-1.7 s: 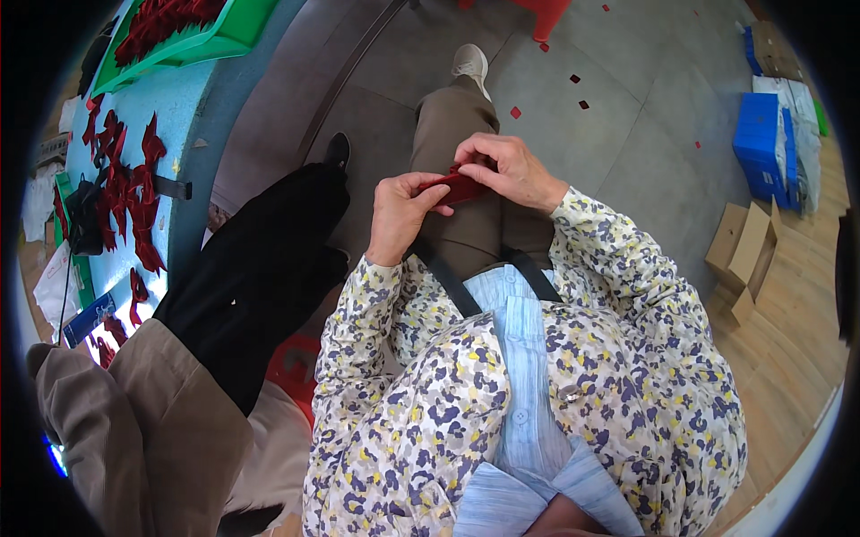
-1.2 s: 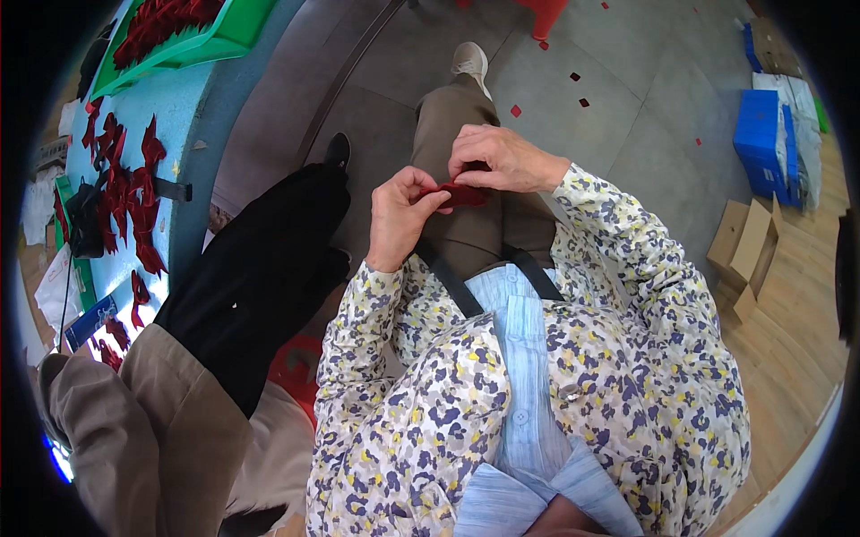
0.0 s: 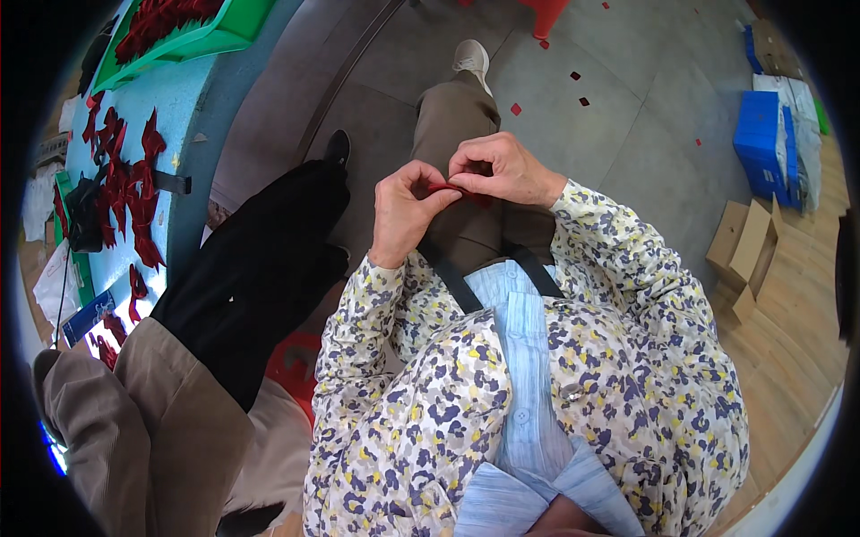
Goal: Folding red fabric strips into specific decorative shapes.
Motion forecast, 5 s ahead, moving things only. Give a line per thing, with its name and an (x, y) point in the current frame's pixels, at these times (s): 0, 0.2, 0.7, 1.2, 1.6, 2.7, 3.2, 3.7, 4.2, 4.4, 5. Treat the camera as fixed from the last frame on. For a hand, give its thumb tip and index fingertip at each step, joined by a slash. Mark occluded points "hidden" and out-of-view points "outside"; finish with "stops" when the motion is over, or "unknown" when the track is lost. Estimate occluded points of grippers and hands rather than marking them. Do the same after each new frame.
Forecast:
left hand: (454, 192)/(443, 186) (454, 190)/(443, 185) (451, 192)/(443, 184) (448, 194)/(444, 186) (451, 194)/(447, 185) (435, 187)/(430, 178) (432, 192)/(428, 180) (437, 192)/(434, 181) (435, 194)/(433, 185) (435, 197)/(434, 188) (432, 204)/(432, 195)
right hand: (460, 181)/(460, 177) (458, 182)/(457, 178) (458, 184)/(454, 179) (458, 186)/(452, 180) (464, 181)/(459, 174) (445, 178)/(444, 172) (453, 187)/(440, 178) (465, 182)/(453, 174) (460, 181)/(455, 171) (456, 179)/(455, 170) (444, 190)/(443, 183)

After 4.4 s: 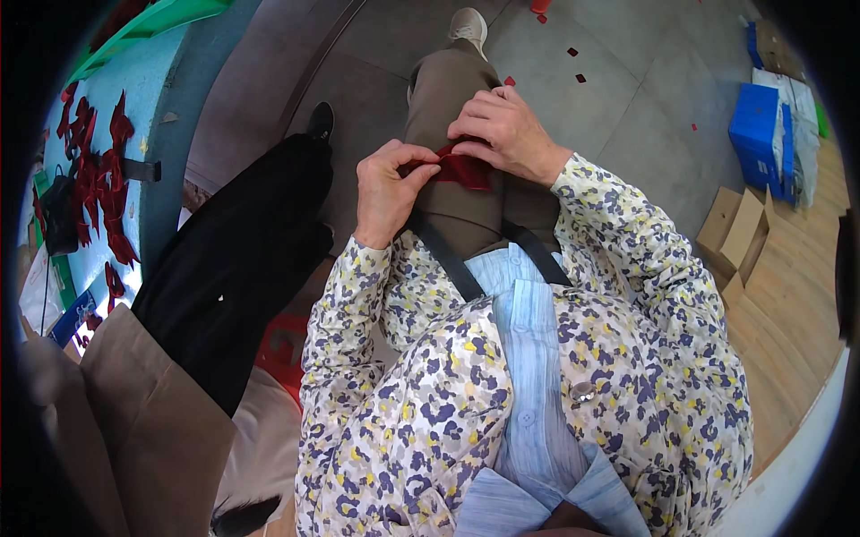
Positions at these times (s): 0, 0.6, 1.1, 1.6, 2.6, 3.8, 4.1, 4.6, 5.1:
red velvet ribbon strip: (458, 166) (451, 176) (445, 183) (445, 183) (446, 185) (474, 181) (482, 181) (488, 161) (476, 164)
left hand: (434, 166)/(433, 155) (430, 176)/(430, 165) (429, 179)/(421, 173) (426, 181)/(419, 176) (432, 175)/(422, 164) (456, 178)/(453, 168) (463, 178)/(461, 170) (462, 164)/(464, 160) (452, 166)/(452, 164)
right hand: (461, 144)/(460, 133) (445, 158)/(444, 150) (440, 163)/(439, 156) (441, 163)/(439, 158) (437, 165)/(440, 160) (467, 168)/(468, 159) (479, 174)/(479, 163) (499, 149)/(499, 140) (487, 142)/(490, 135)

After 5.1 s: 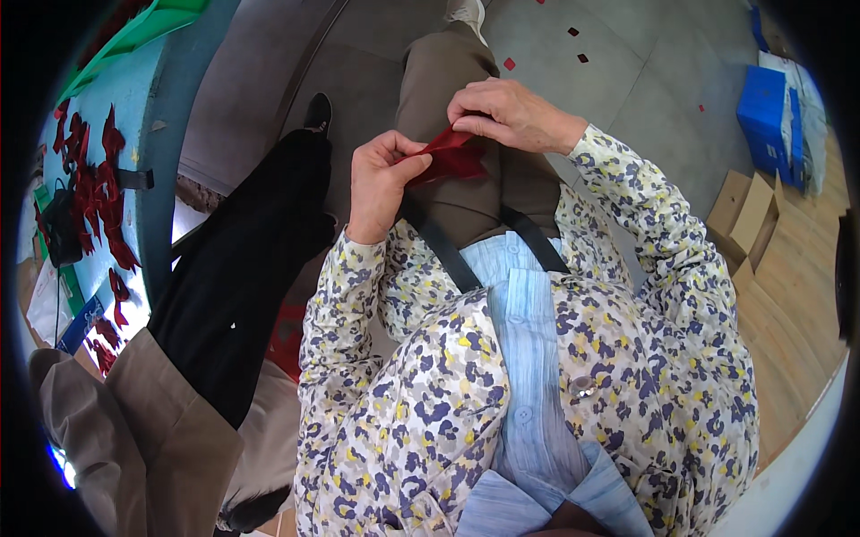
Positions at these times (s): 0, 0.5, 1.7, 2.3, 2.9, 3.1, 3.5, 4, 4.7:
red velvet ribbon strip: (450, 153) (446, 142) (446, 125) (384, 126) (433, 134) (443, 140) (455, 135) (419, 111) (509, 87)
left hand: (424, 156)/(424, 154) (425, 145)/(423, 143) (430, 125)/(437, 121) (377, 123)/(385, 119) (413, 140)/(424, 136) (433, 144)/(442, 139) (442, 145)/(449, 141) (413, 118)/(425, 119) (486, 97)/(489, 94)
right hand: (460, 127)/(464, 120) (440, 112)/(442, 102) (442, 102)/(438, 91) (400, 153)/(382, 148) (426, 107)/(414, 94) (455, 106)/(446, 94) (451, 103)/(451, 89) (440, 135)/(422, 122) (800, 417)/(754, 444)

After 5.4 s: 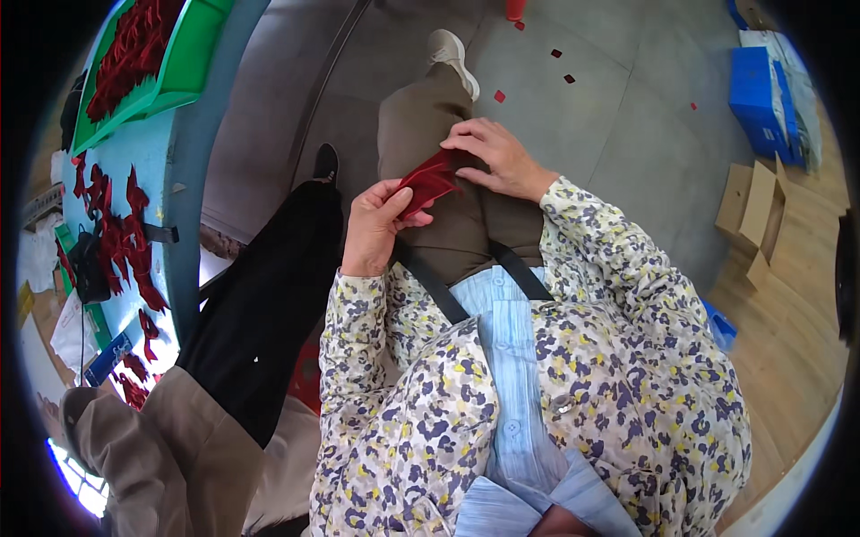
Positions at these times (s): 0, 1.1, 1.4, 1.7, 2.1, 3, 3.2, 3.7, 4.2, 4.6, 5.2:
red velvet ribbon strip: (430, 180) (414, 183) (391, 166) (386, 187) (378, 205) (381, 229) (378, 232) (339, 243) (330, 283) (325, 271) (398, 216)
left hand: (407, 187)/(416, 182) (350, 175)/(368, 174) (336, 167)/(350, 167) (332, 186)/(348, 190) (336, 191)/(352, 196) (342, 191)/(352, 194) (333, 190)/(343, 191) (300, 194)/(312, 195) (305, 211)/(312, 210) (354, 238)/(357, 226) (414, 237)/(427, 230)
right hand: (466, 158)/(454, 145) (476, 194)/(466, 183) (458, 194)/(455, 189) (450, 205)/(452, 208) (435, 230)/(432, 221) (404, 264)/(414, 283) (401, 265)/(405, 280) (378, 292)/(370, 294) (341, 346)/(336, 352) (324, 314)/(290, 285) (406, 177)/(395, 164)

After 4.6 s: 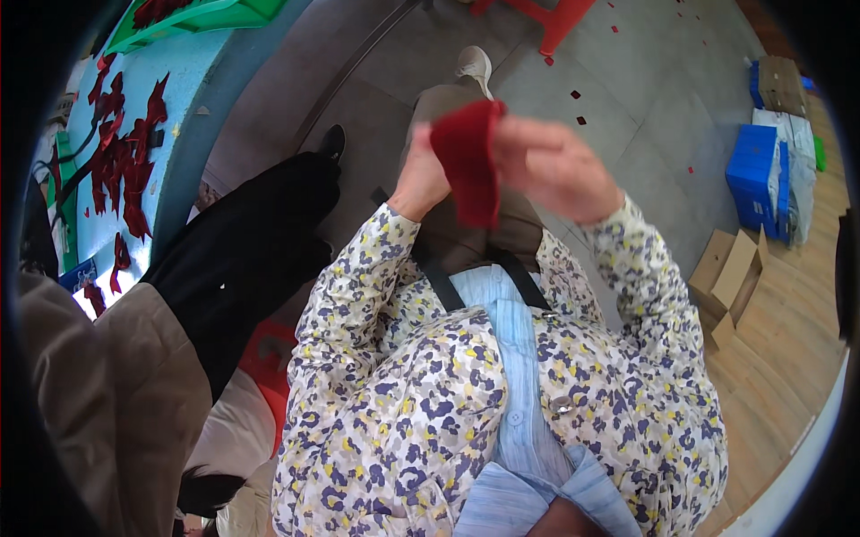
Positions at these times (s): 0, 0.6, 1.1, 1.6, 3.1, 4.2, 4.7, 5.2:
red velvet ribbon strip: (470, 158) (520, 149) (611, 111) (681, 95) (605, 26) (572, 134) (544, 150) (575, 143)
left hand: (485, 149)/(484, 142) (531, 171)/(540, 170) (603, 128)/(611, 127) (697, 98)/(699, 99) outside (526, 141)/(537, 134) (546, 141)/(522, 89) (571, 130)/(557, 83)
right hand: (532, 168)/(461, 143) (539, 118)/(524, 107) (611, 75)/(597, 55) (673, 82)/(660, 51) (628, 71)/(598, 53) (646, 101)/(588, 87) (559, 127)/(548, 84) (565, 155)/(569, 92)

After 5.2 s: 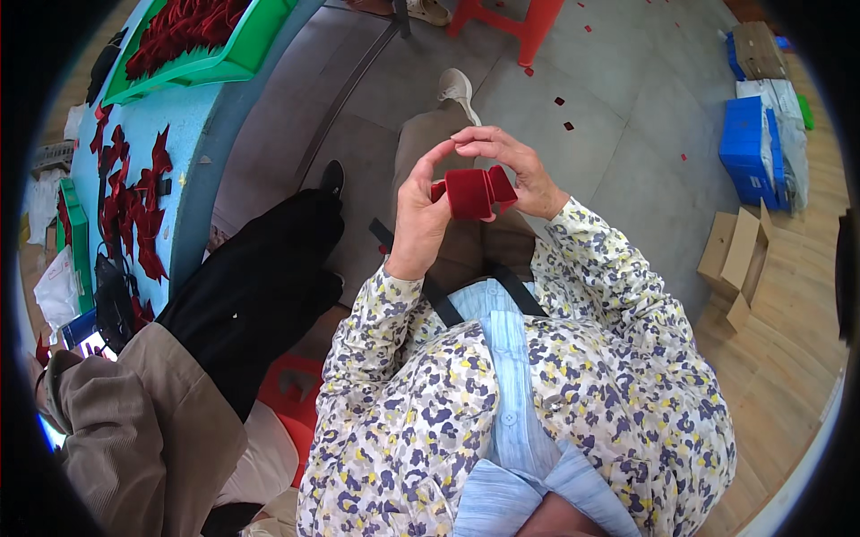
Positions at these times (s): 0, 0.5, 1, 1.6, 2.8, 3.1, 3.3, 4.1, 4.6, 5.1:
red velvet ribbon strip: (473, 192) (456, 183) (448, 177) (472, 177) (471, 167) (440, 157) (433, 158) (440, 153) (432, 153) (440, 163)
left hand: (464, 185)/(455, 142) (444, 178)/(445, 150) (431, 173)/(438, 158) (463, 179)/(470, 154) (456, 170)/(458, 143) (426, 155)/(423, 141) (416, 155)/(416, 140) (425, 148)/(422, 132) (420, 146)/(424, 128) (427, 161)/(423, 141)
right hand: (471, 202)/(458, 152) (464, 201)/(453, 174) (471, 190)/(459, 180) (481, 144)/(468, 144) (480, 146)/(467, 148) (464, 164)/(454, 166) (457, 179)/(449, 181) (468, 190)/(461, 181) (464, 195)/(462, 177) (470, 194)/(469, 167)

